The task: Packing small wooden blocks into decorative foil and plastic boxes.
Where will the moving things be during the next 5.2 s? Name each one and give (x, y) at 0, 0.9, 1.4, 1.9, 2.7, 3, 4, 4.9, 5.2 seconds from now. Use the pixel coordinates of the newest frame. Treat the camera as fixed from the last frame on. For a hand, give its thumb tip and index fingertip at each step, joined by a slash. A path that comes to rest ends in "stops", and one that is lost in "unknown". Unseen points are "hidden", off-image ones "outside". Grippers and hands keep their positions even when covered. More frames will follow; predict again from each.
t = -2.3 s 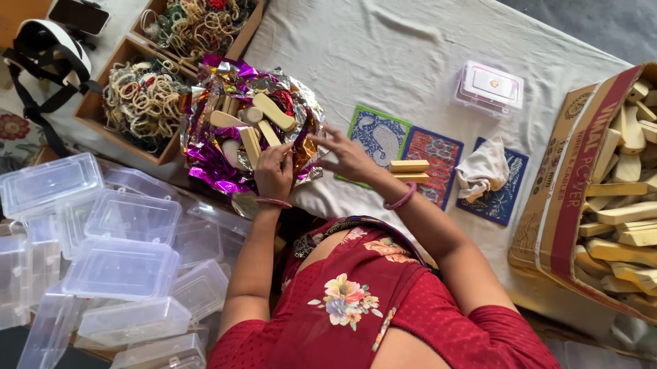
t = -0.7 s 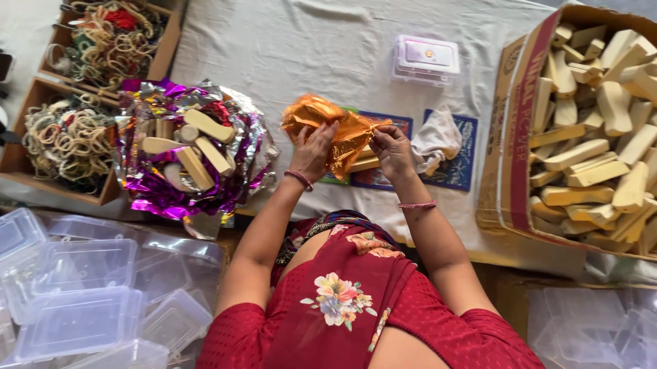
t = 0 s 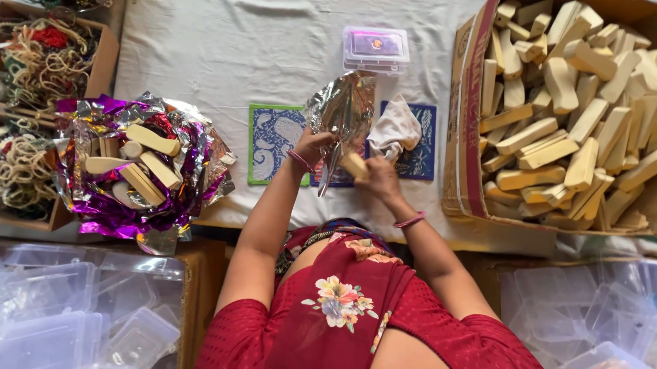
orange and silver foil sheet: (342, 115) (330, 134) (332, 134) (332, 134) (336, 125) (336, 126) (336, 120) (333, 124) (336, 129)
pair of small wooden blocks: (354, 165) (328, 153) (334, 152) (336, 152) hidden hidden hidden hidden hidden
left hand: (332, 136)/(334, 122) (308, 125)/(303, 111) (323, 159)/(324, 144) (319, 157)/(331, 143) (322, 145)/(325, 139) (328, 142)/(323, 140) (334, 158)/(333, 141) (328, 151)/(329, 135) (329, 152)/(328, 138)
right hand: (356, 180)/(366, 166) (336, 163)/(336, 141) (341, 176)/(343, 168) (345, 195)/(341, 175) (356, 139)/(359, 143) (342, 156)/(338, 149) (341, 155)/(333, 124) (342, 151)/(343, 137) (341, 150)/(344, 140)

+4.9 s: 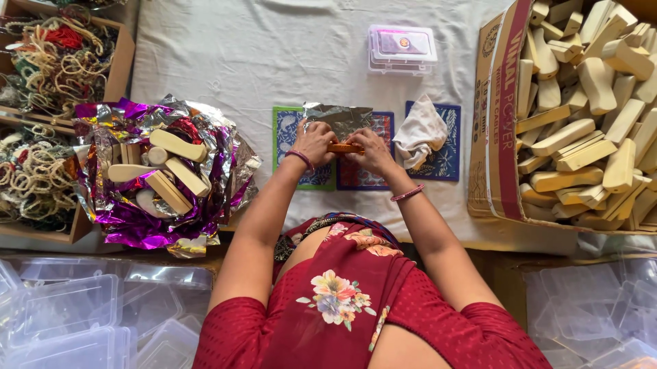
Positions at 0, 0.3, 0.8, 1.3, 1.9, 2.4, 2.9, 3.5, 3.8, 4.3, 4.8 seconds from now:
orange and silver foil sheet: (339, 127) (342, 132) (343, 132) (339, 135) (345, 142) (340, 141) (344, 143) (405, 98) (411, 76) (399, 54) (401, 57)
clear plastic box with purple packet: (401, 50) (401, 50) (401, 50) (401, 50) (401, 50) (401, 50) (401, 50) (401, 50) (405, 47) (406, 38) (403, 43)
left hand: (333, 154)/(335, 138) (335, 155)/(333, 141) (339, 149)/(334, 136) (333, 153)/(336, 136) (334, 152)/(332, 140) (333, 138)/(334, 136) (339, 151)/(338, 131) (378, 91)/(369, 81) (371, 63)/(371, 43) (384, 58)/(385, 49) (375, 61)/(380, 54)
right hand: (348, 156)/(349, 141) (347, 153)/(350, 143) (340, 158)/(348, 145) (353, 129)/(358, 110) (346, 144)/(346, 134) (345, 145)/(348, 139) (354, 148)/(350, 136) (413, 119)/(417, 106) (425, 93)/(428, 82) (408, 55)/(400, 50) (410, 63)/(415, 62)

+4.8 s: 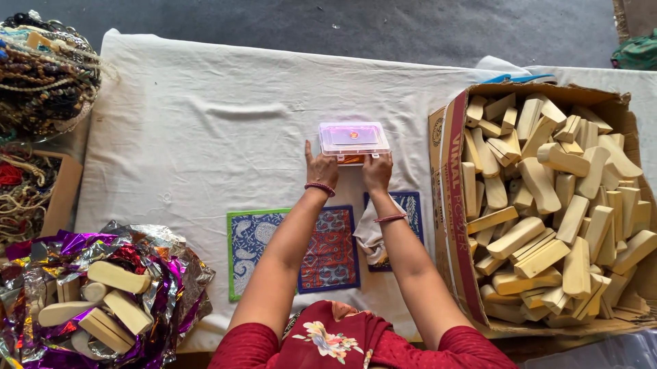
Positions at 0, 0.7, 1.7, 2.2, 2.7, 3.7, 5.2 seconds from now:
orange and silver foil sheet: (351, 159) (351, 159) (392, 86) (390, 141) stops
clear plastic box with purple packet: (353, 142) (356, 154) (394, 80) (390, 133) stops
left hand: (330, 158)/(334, 150) (318, 216)/(319, 210) (308, 282)/(297, 249) (307, 268)/(294, 239) (314, 275)/(303, 245) (305, 279)/(296, 255) (294, 284)/(287, 266)
right hand: (366, 153)/(372, 151) (355, 176)/(361, 161) (393, 95)/(391, 88) (336, 159)/(350, 133) (489, 190)/(511, 175) (524, 223)/(567, 232) (415, 189)/(441, 174)

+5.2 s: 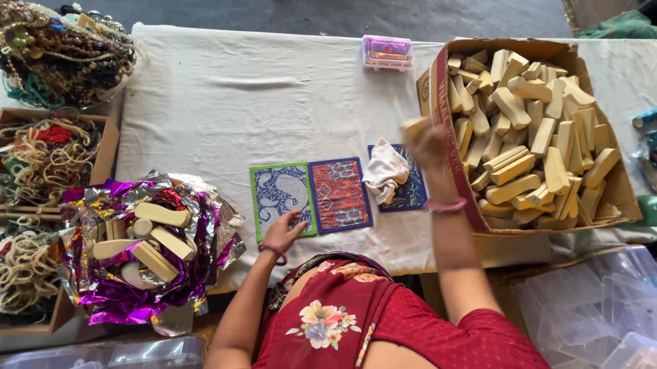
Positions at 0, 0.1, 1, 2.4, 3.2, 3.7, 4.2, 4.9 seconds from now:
white wiping cloth: (385, 170) (385, 170) (321, 177) (308, 201) (311, 186) (303, 189) (297, 203) (329, 173)
flat pale wooden block: (415, 127) (363, 167) (321, 209) hidden (321, 216) hidden hidden (323, 202)
left hand: (304, 223)/(297, 210) (321, 217)/(317, 207) (317, 187)/(331, 188) (305, 192)/(325, 192) (308, 184)/(313, 177) (321, 195)/(325, 186) (312, 196)/(319, 193) (319, 200)/(326, 197)
right hand: (407, 132)/(427, 118) (364, 180)/(368, 162) (323, 176)/(325, 176) (303, 198)/(311, 191) (313, 200)/(313, 187) (304, 207)/(303, 192) (296, 217)/(296, 196) (331, 183)/(332, 181)

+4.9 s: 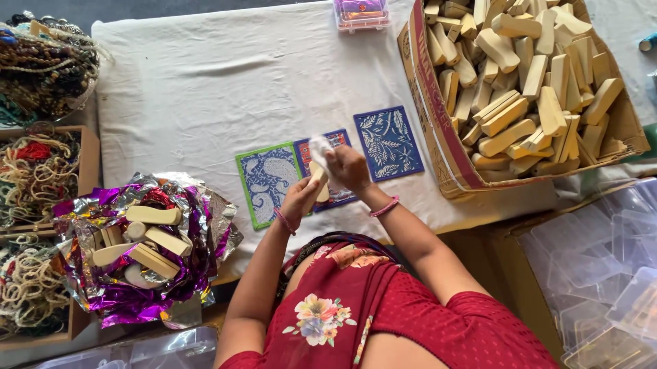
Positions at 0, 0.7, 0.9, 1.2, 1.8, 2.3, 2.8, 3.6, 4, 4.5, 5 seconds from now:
white wiping cloth: (321, 152) (295, 172) (300, 164) (284, 178) (289, 176) (283, 178) (319, 166) (301, 157) (321, 145) (327, 144) (326, 146)
flat pale wooden block: (320, 182) (316, 191) (314, 194) hidden hidden hidden (298, 163) stops
left hand: (316, 181)/(323, 177) (306, 173)/(314, 169) (312, 174)/(320, 171) (302, 160)/(318, 157) (306, 169)/(318, 164) (302, 167)/(311, 163) (303, 175)/(294, 159) (307, 169)/(311, 160) (307, 170)/(315, 163) stops
right hand: (325, 162)/(325, 159) (299, 187)/(297, 172) (314, 161)/(314, 159) (289, 192)/(288, 181) (304, 169)/(302, 159) (292, 190)/(290, 179) (316, 184)/(323, 160) (311, 169)/(307, 156) (324, 153)/(321, 142) (327, 149)/(329, 141) (327, 143)/(326, 134)

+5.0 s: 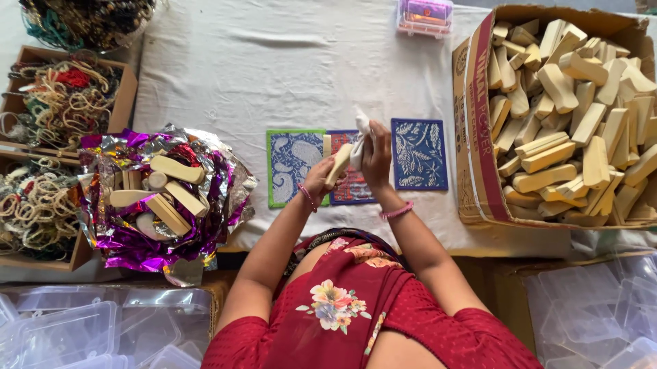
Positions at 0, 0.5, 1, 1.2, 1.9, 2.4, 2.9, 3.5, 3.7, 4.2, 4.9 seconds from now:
white wiping cloth: (360, 138) (353, 144) (359, 136) (334, 161) (346, 155) (355, 156) (347, 152) (356, 151) (352, 154) (335, 153) (317, 174)
flat pale wooden block: (327, 148) (327, 148) (327, 148) (327, 148) (327, 148) (323, 146) (338, 154) (355, 164) (344, 180) (335, 167) (324, 150)
flat pale wooden block: (338, 166) (341, 173) (346, 172) hidden hidden hidden (362, 189) stops
left hand: (332, 158)/(342, 155) (342, 170)/(348, 169) (336, 164)/(342, 156) (332, 156)/(345, 153) (344, 170)/(350, 168) (337, 157)/(335, 140) (349, 166)/(355, 166) (346, 165)/(351, 171) (345, 160)/(352, 154) (332, 156)/(340, 146) (312, 145)/(316, 137)
right hand: (363, 135)/(363, 126) (359, 143)/(360, 136) (362, 143)/(363, 142) (326, 179)/(328, 168) (356, 154)/(354, 154) (351, 166)/(357, 156) (358, 148)/(357, 132) (363, 146)/(362, 140) (350, 169)/(352, 155) (340, 167)/(342, 151) (329, 189)/(325, 171)

